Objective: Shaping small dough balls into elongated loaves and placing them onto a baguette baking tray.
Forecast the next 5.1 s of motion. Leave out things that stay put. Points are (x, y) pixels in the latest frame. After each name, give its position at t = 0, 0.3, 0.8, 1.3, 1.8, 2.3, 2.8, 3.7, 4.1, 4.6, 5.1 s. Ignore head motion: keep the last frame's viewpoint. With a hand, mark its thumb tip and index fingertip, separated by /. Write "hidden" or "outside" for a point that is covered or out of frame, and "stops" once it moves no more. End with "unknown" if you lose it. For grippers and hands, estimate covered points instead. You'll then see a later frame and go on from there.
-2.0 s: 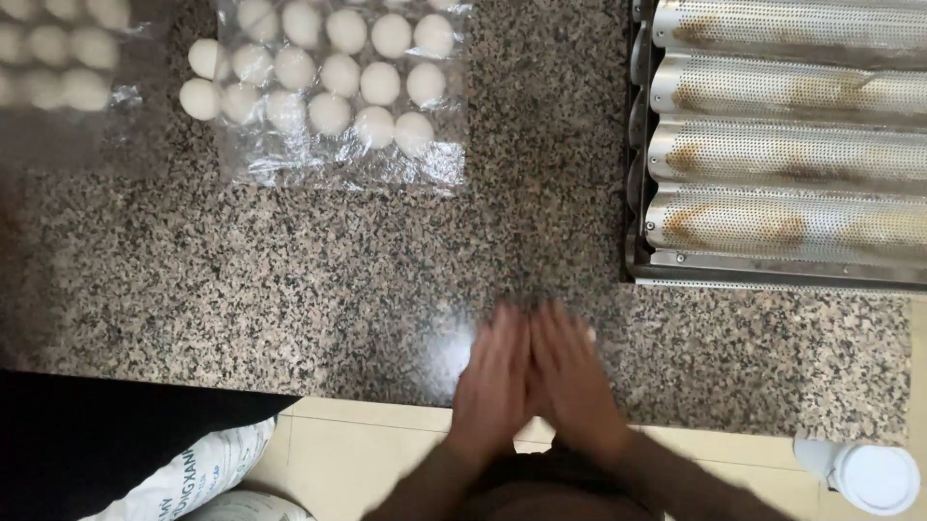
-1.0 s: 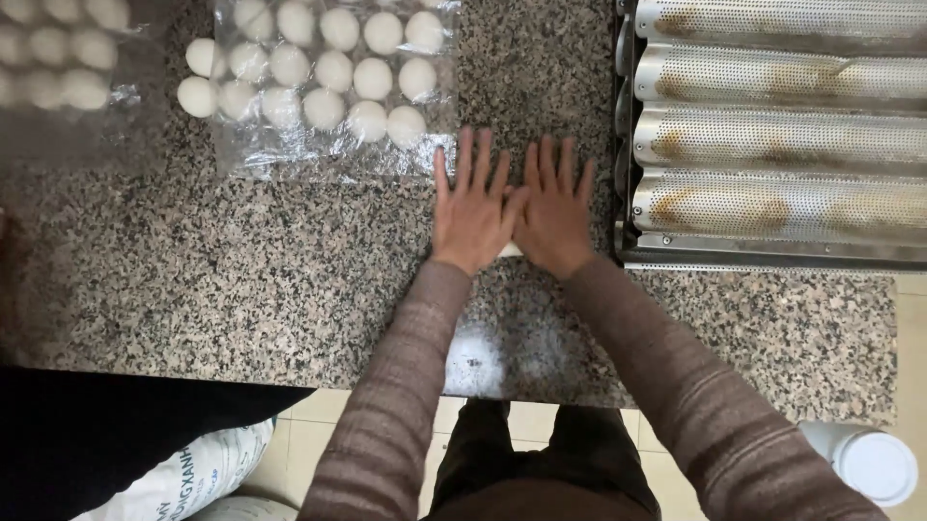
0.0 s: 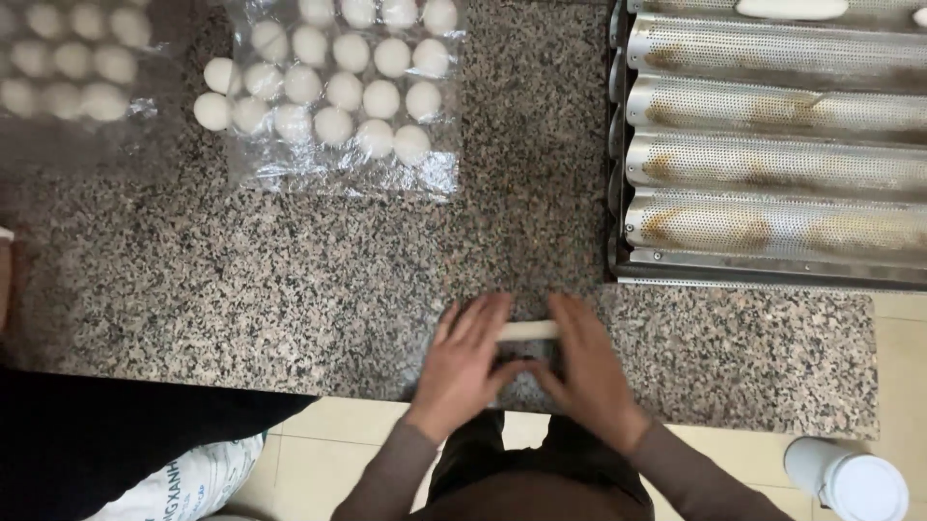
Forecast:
white dough piece: (524, 331) (525, 334) (626, 305) (735, 133) (701, 58) stops
white dough piece: (222, 75) (222, 75) (222, 75) (222, 75) (222, 75) (222, 75) (222, 75) (240, 84) (256, 107) (466, 232) (489, 240)
left hand: (534, 366)/(508, 296) (503, 352)/(505, 304) (605, 327)/(611, 294) (703, 143)/(716, 121) (663, 74)/(673, 60) (664, 60)/(681, 35) (379, 183)/(372, 159) (232, 59)/(232, 83) (264, 108)/(255, 68) (432, 189)/(461, 199) (483, 216)/(488, 221)
right hand: (527, 362)/(549, 299) (543, 350)/(540, 307) (653, 323)/(638, 297) (770, 152)/(756, 130) (736, 64)/(728, 52) (768, 66)/(751, 44) (563, 172)/(549, 148) (460, 302)/(449, 214) (455, 260)/(461, 219) (476, 239)/(471, 222) (496, 229)/(473, 255)

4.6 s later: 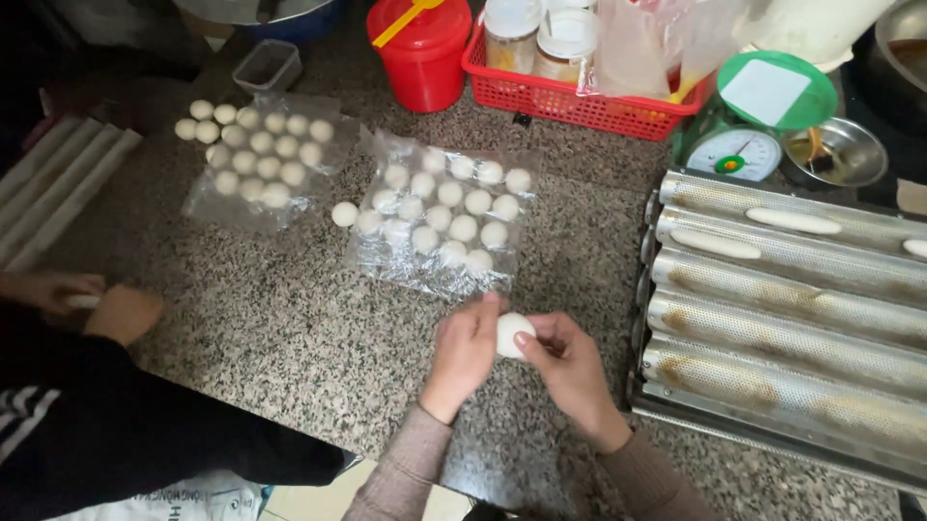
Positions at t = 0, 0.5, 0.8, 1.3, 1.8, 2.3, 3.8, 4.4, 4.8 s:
white dough piece: (513, 334) (529, 343) (555, 334) (542, 335) (567, 326) (534, 349) (542, 349) stops
left hand: (496, 296)/(514, 309) (529, 323)/(532, 330) (539, 338)/(556, 358) (515, 323)/(549, 348) (553, 345)/(563, 330) (548, 393)/(545, 362) (541, 391)/(542, 359) (541, 389)/(542, 361) (541, 394)/(543, 367)
right hand: (519, 341)/(518, 328) (537, 335)/(515, 353) (577, 303)/(549, 340) (525, 315)/(529, 350) (608, 302)/(599, 306) (569, 349)/(563, 341) (542, 388)/(538, 358) (546, 392)/(542, 361) (547, 398)/(543, 370)

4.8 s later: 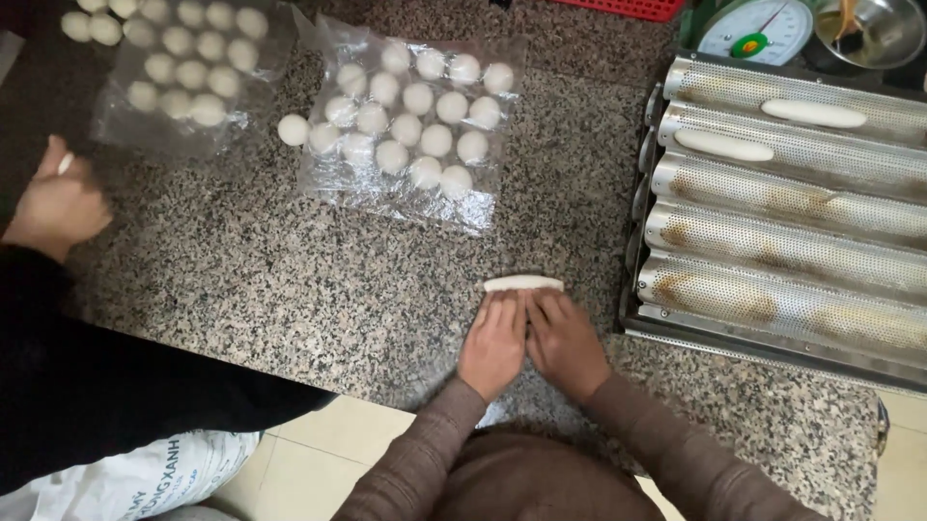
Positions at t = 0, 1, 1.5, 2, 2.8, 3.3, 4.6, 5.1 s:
white dough piece: (523, 284) (524, 286) (521, 289) (522, 307) (524, 373) (514, 300) hidden (528, 377)
left hand: (522, 324)/(524, 296) (523, 323)/(523, 291) (522, 336)/(521, 306) (522, 353)/(521, 323) (537, 438)/(514, 379) (535, 250)/(521, 210) (536, 278)/(525, 237) (546, 448)/(529, 385)
right hand: (528, 327)/(523, 299) (537, 321)/(531, 291) (529, 334)/(523, 306) (529, 355)/(521, 322) (514, 422)/(509, 378) (508, 245)/(536, 208) (525, 280)/(547, 237) (519, 432)/(523, 384)

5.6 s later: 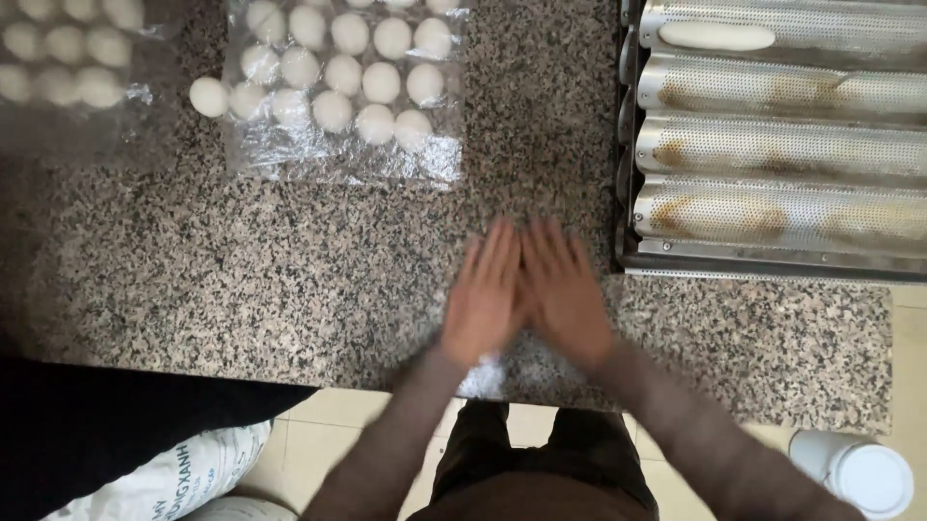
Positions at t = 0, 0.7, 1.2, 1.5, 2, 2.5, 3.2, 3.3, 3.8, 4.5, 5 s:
white dough piece: hidden hidden (536, 320) (616, 336) (872, 227) outside (897, 52) stops
left hand: (541, 292)/(520, 236) (547, 274)/(524, 225) (517, 336)/(523, 309) (595, 353)/(597, 324) (836, 246)/(842, 224) (891, 63)/(906, 47) (896, 78)/(918, 52) (895, 87)/(890, 58) (584, 212)/(574, 177) (205, 129)/(204, 121) (216, 81)/(231, 100)
right hand: (509, 284)/(513, 233) (523, 271)/(532, 219) (554, 337)/(544, 302) (642, 358)/(630, 335) (914, 240)/(882, 219) outside outside outside (758, 196)/(725, 175) (456, 294)/(451, 220) (453, 298)/(450, 218)

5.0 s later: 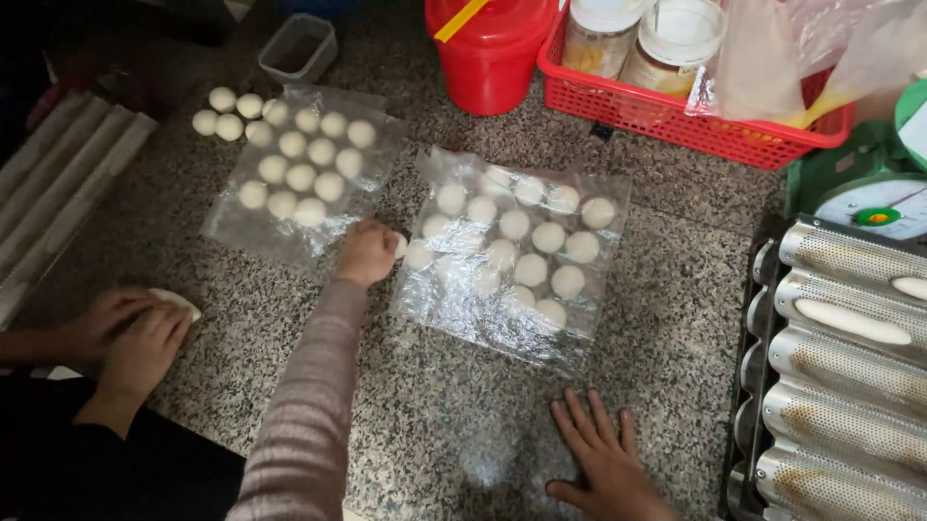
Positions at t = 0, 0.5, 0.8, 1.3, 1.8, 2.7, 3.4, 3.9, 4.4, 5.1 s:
white dough piece: (395, 245) (471, 378) (589, 459) (626, 464) (692, 471) (738, 453) (632, 446) (626, 430) (631, 447) (626, 435)
left hand: (395, 233)/(397, 244) (462, 376)/(464, 344) (578, 441)/(585, 415) (620, 453)/(618, 446) (677, 479)/(687, 486) (697, 473)/(713, 442) (610, 504)/(625, 467) (617, 472)/(628, 432) (625, 465)/(632, 433) (617, 479)/(625, 442)
right hand: (542, 487)/(555, 402) (550, 436)/(545, 404) (596, 463)/(598, 435) (627, 480)/(592, 461) (727, 434)/(677, 484) (773, 442)/(725, 411) (631, 504)/(629, 464) (625, 466)/(625, 436) (632, 467)/(628, 425) (626, 485)/(627, 443)

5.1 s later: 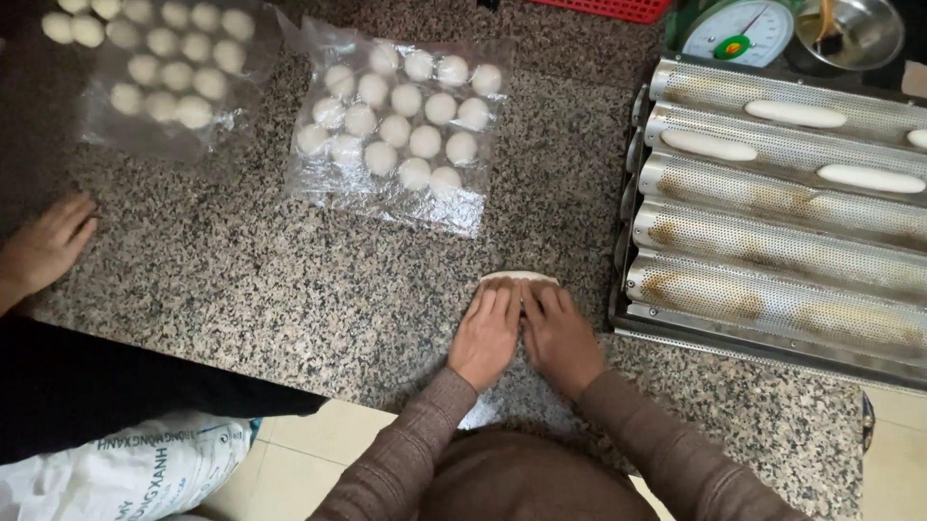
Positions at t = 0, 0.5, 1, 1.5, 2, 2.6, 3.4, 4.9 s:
white dough piece: (519, 278) (517, 286) (518, 284) (516, 290) (516, 291) (510, 295) (510, 312) (511, 285)
left hand: (514, 318)/(519, 285) (516, 318)/(517, 289) (515, 331)/(515, 295) (514, 336)/(512, 305) (513, 335)/(514, 304) (513, 332)/(513, 304) (499, 254)/(498, 247) (533, 234)/(514, 194)
right hand: (520, 319)/(519, 285) (526, 312)/(526, 280) (521, 330)/(515, 298) (517, 333)/(512, 307) (517, 335)/(514, 308) (520, 330)/(519, 304) (515, 265)/(520, 249) (512, 230)/(547, 198)

